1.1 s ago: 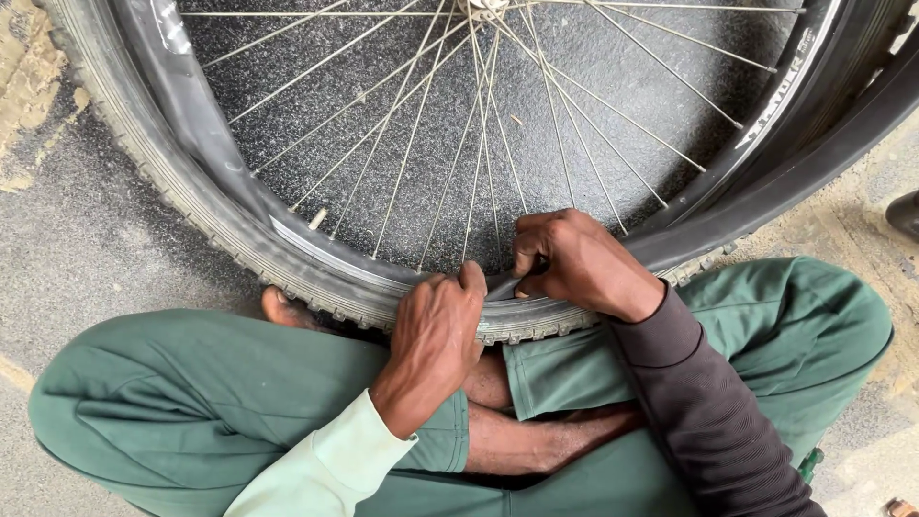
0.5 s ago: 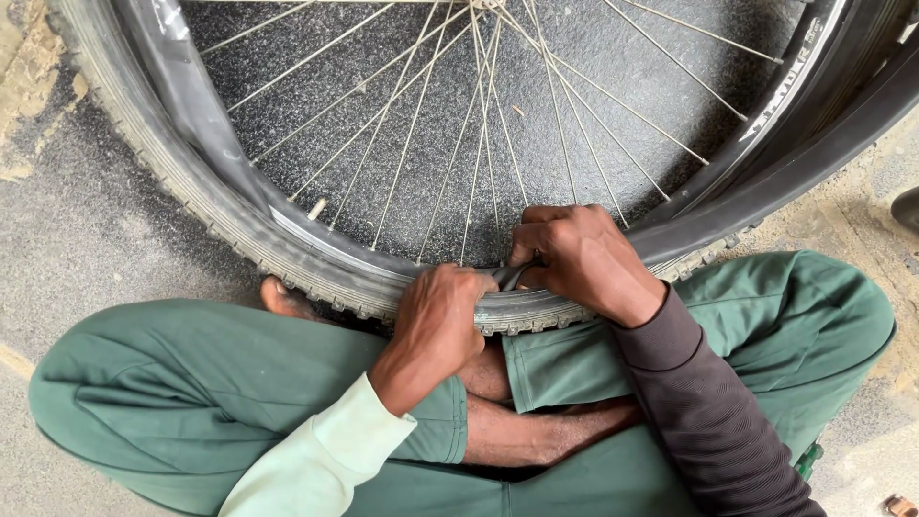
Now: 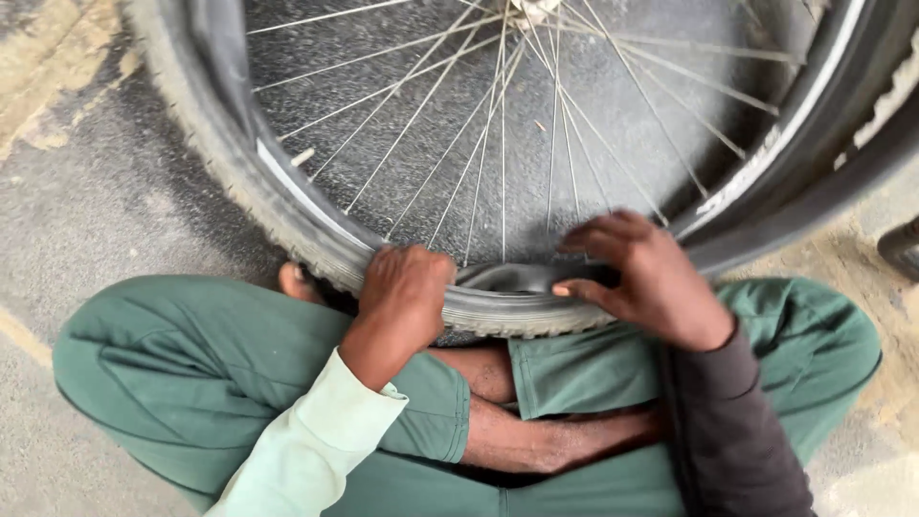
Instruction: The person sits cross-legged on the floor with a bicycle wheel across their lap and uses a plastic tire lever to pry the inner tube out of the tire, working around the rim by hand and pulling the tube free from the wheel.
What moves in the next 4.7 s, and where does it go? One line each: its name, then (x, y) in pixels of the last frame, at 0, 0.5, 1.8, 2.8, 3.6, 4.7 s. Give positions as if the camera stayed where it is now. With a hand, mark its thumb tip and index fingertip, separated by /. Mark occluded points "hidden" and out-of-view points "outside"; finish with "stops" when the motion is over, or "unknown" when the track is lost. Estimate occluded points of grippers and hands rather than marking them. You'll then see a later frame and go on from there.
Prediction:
black rubber inner tube: (754, 240) (744, 227) (733, 235) (780, 232) (727, 247) (721, 245)
left hand: (429, 297)/(447, 285) (492, 333)/(489, 258) (476, 327)/(488, 273) (390, 276)/(399, 248) (455, 300)/(455, 287) (460, 309)/(477, 246)
right hand: (560, 288)/(564, 249) (539, 264)/(547, 246) (526, 341)/(528, 291) (619, 292)/(629, 243) (508, 322)/(484, 287) (542, 291)/(536, 272)

